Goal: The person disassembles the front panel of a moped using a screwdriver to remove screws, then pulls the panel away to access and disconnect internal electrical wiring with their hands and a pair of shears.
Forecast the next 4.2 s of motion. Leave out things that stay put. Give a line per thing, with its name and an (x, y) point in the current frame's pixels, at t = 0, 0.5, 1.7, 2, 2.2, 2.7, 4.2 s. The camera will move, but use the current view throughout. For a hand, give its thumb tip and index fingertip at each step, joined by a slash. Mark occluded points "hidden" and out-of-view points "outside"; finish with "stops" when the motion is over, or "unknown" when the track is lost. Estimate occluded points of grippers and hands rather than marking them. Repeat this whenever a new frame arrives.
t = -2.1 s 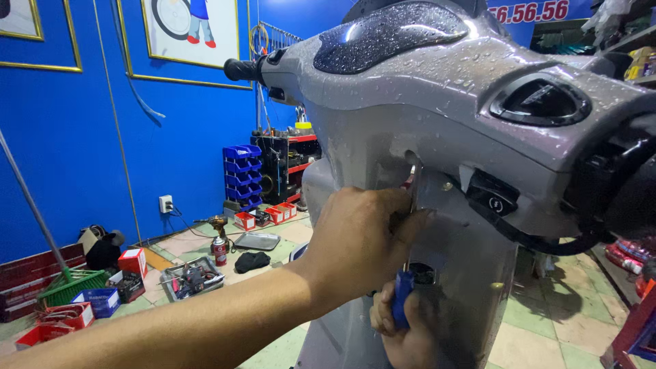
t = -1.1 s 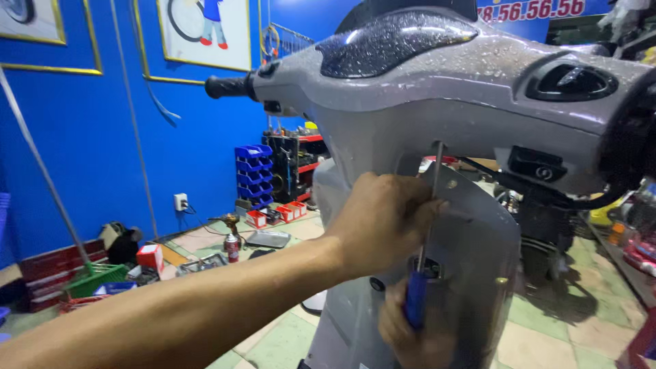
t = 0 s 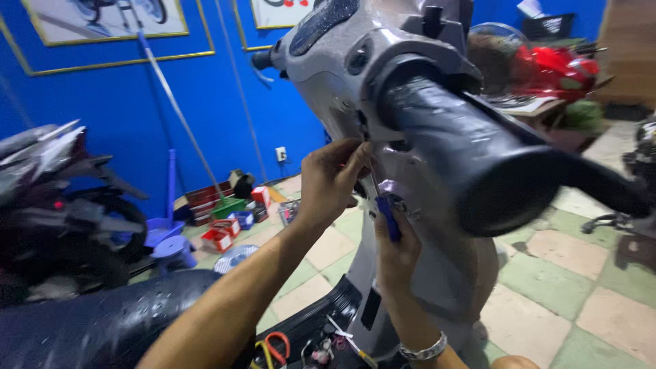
blue-handled screwdriver: (378, 193) (378, 208) (389, 200) (374, 180) (363, 165) (338, 188) (396, 212)
left hand: (368, 150)/(369, 151) (393, 213)/(383, 205) (401, 224)/(397, 203) (391, 222)/(388, 201) (391, 223)/(394, 200) (382, 211)/(382, 197) (373, 166)/(354, 139)
right hand: (381, 220)/(378, 215) (377, 221)/(376, 209) (432, 231)/(405, 221) (416, 247)/(408, 227) (423, 263)/(408, 241) (424, 289)/(406, 263) (423, 272)/(418, 251)

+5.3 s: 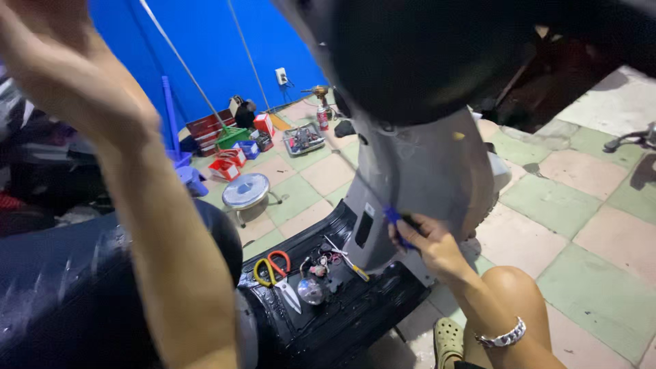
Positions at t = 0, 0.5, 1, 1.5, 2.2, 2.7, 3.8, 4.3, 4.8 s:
blue-handled screwdriver: (369, 190) (393, 150) (363, 120) (380, 104) (374, 93) (380, 102) (360, 255) (332, 289) (331, 305)
grey moped handlebar assembly: (390, 41) outside stops
left hand: outside (388, 224)/(388, 205) (388, 198)/(392, 184) (393, 178)/(398, 165) (381, 166)/(392, 153) (388, 169)/(395, 157) (379, 281)/(374, 279) (347, 309)/(334, 312) (375, 230)/(366, 228)
right hand: (401, 224)/(390, 223) (391, 206)/(388, 191) (344, 95)/(339, 73) (361, 62)/(359, 50) (361, 38)/(356, 37) (366, 40)/(360, 42) (355, 225)/(356, 214) (360, 322)/(358, 310) (378, 302)/(371, 298)

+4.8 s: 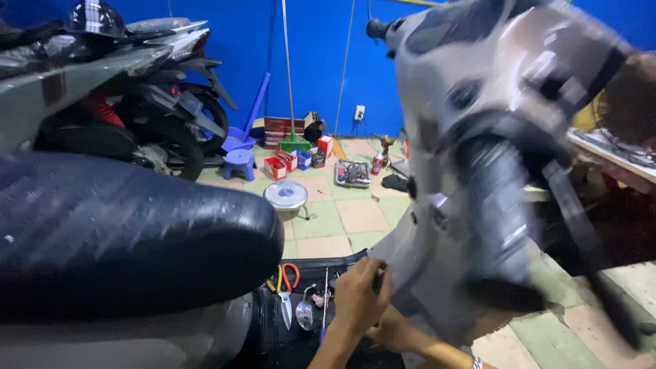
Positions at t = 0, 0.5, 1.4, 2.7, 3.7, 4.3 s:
black headlight trim ring: hidden (520, 126) (503, 141) (459, 169) (471, 157) (506, 162)
left hand: (386, 278)/(381, 274) (469, 308)/(461, 303) (548, 110)/(502, 126) (497, 158)/(460, 169) (525, 130)/(507, 161) (549, 131)/(528, 156)
right hand: (359, 323)/(355, 316) (509, 286)/(495, 291) (535, 64)/(488, 81) (499, 108)/(474, 107) (498, 104)/(482, 95) (545, 116)/(531, 101)

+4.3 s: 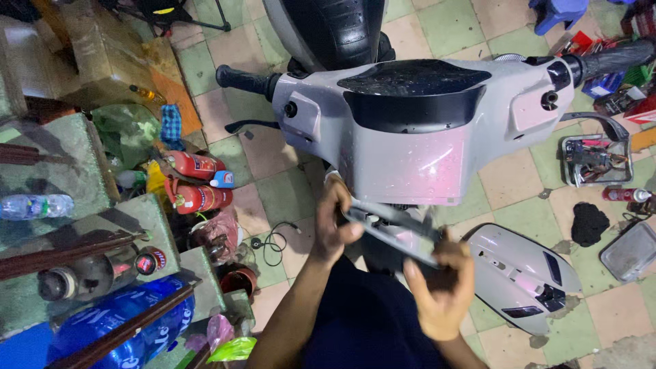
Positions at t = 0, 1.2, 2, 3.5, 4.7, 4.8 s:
grey moped handlebar assembly: (412, 123) (412, 123) (412, 123) (412, 123) (351, 63) (351, 77)
black headlight trim ring: (395, 234) (318, 159) hidden hidden hidden hidden
left hand: (358, 218)/(341, 200) (297, 170)/(299, 173) (304, 189)/(303, 187) (241, 125)/(214, 117) (248, 65)/(258, 68) (260, 84)/(256, 100)
right hand: (416, 255)/(441, 247) (308, 208)/(317, 193) (295, 205)/(296, 199) (400, 82)/(411, 64) (364, 165)/(382, 141) (377, 145)/(387, 137)

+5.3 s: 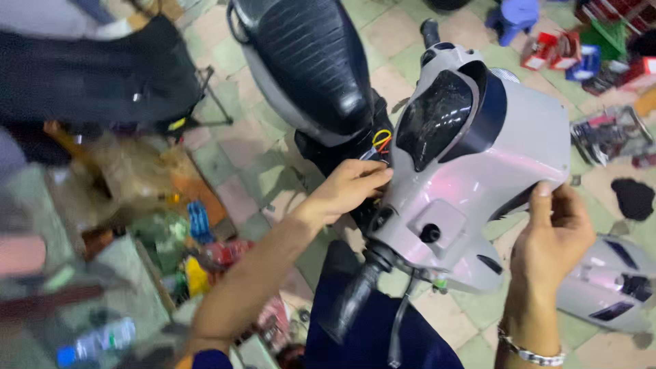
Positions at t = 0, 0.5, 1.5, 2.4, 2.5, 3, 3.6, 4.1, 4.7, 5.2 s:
blue-handled screwdriver: (367, 178) (367, 178) (367, 178) (367, 178) (367, 178) (367, 178) (367, 178) (367, 178) (358, 185) (357, 208)
grey moped handlebar assembly: (472, 149) (500, 189) (492, 190) (463, 197) stops
black headlight trim ring: hidden hidden hidden hidden hidden hidden (354, 194) (351, 164) (344, 168) (360, 172)
left hand: (392, 172)/(401, 182) (463, 107)/(467, 116) (491, 95)/(470, 110) (388, 294)/(408, 226) (389, 294)/(408, 226) (354, 270)/(384, 206) (334, 196)/(333, 189) (333, 160)/(330, 159) (327, 157)/(328, 151) (344, 192)/(351, 186)
right hand: (541, 189)/(539, 185) (609, 219)/(587, 228) (589, 223)/(573, 229) (427, 292)/(427, 294) (426, 286)/(430, 298) (386, 280)/(392, 269) (326, 218)/(333, 220) (339, 198)/(348, 201) (338, 203)/(347, 204) (350, 218)/(357, 219)

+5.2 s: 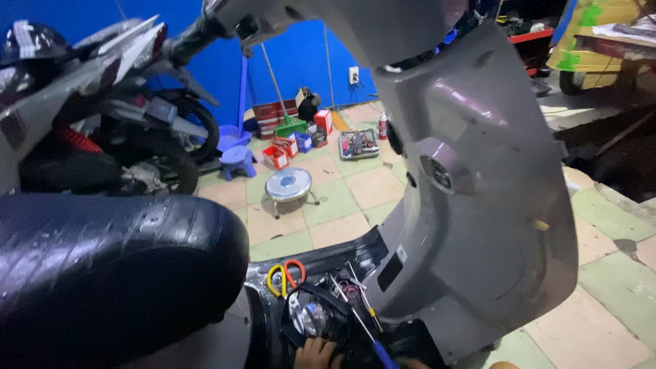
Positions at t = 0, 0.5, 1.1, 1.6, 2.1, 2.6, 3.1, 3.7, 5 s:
blue-handled screwdriver: (371, 338) (374, 313) (378, 278) (398, 218) (387, 240) (320, 236) (334, 165) (349, 142) (353, 143)
grey moped handlebar assembly: (374, 21) (374, 21) outside outside outside stops
left hand: (342, 358)/(335, 340) (356, 330)/(347, 311) (593, 60)/outside (214, 74)/(155, 39) (241, 229)/(214, 172) (314, 269)/(315, 255) (325, 216)/(335, 196) (314, 191)/(336, 174) (320, 191)/(341, 175)
right hand: (386, 355)/(388, 346) (403, 341)/(402, 331) (426, 335)/(420, 317) (423, 294)/(413, 266) (395, 290)/(390, 265) (361, 268)/(366, 245) (317, 123)/(318, 113) (366, 80)/(367, 84) (375, 81)/(373, 87)

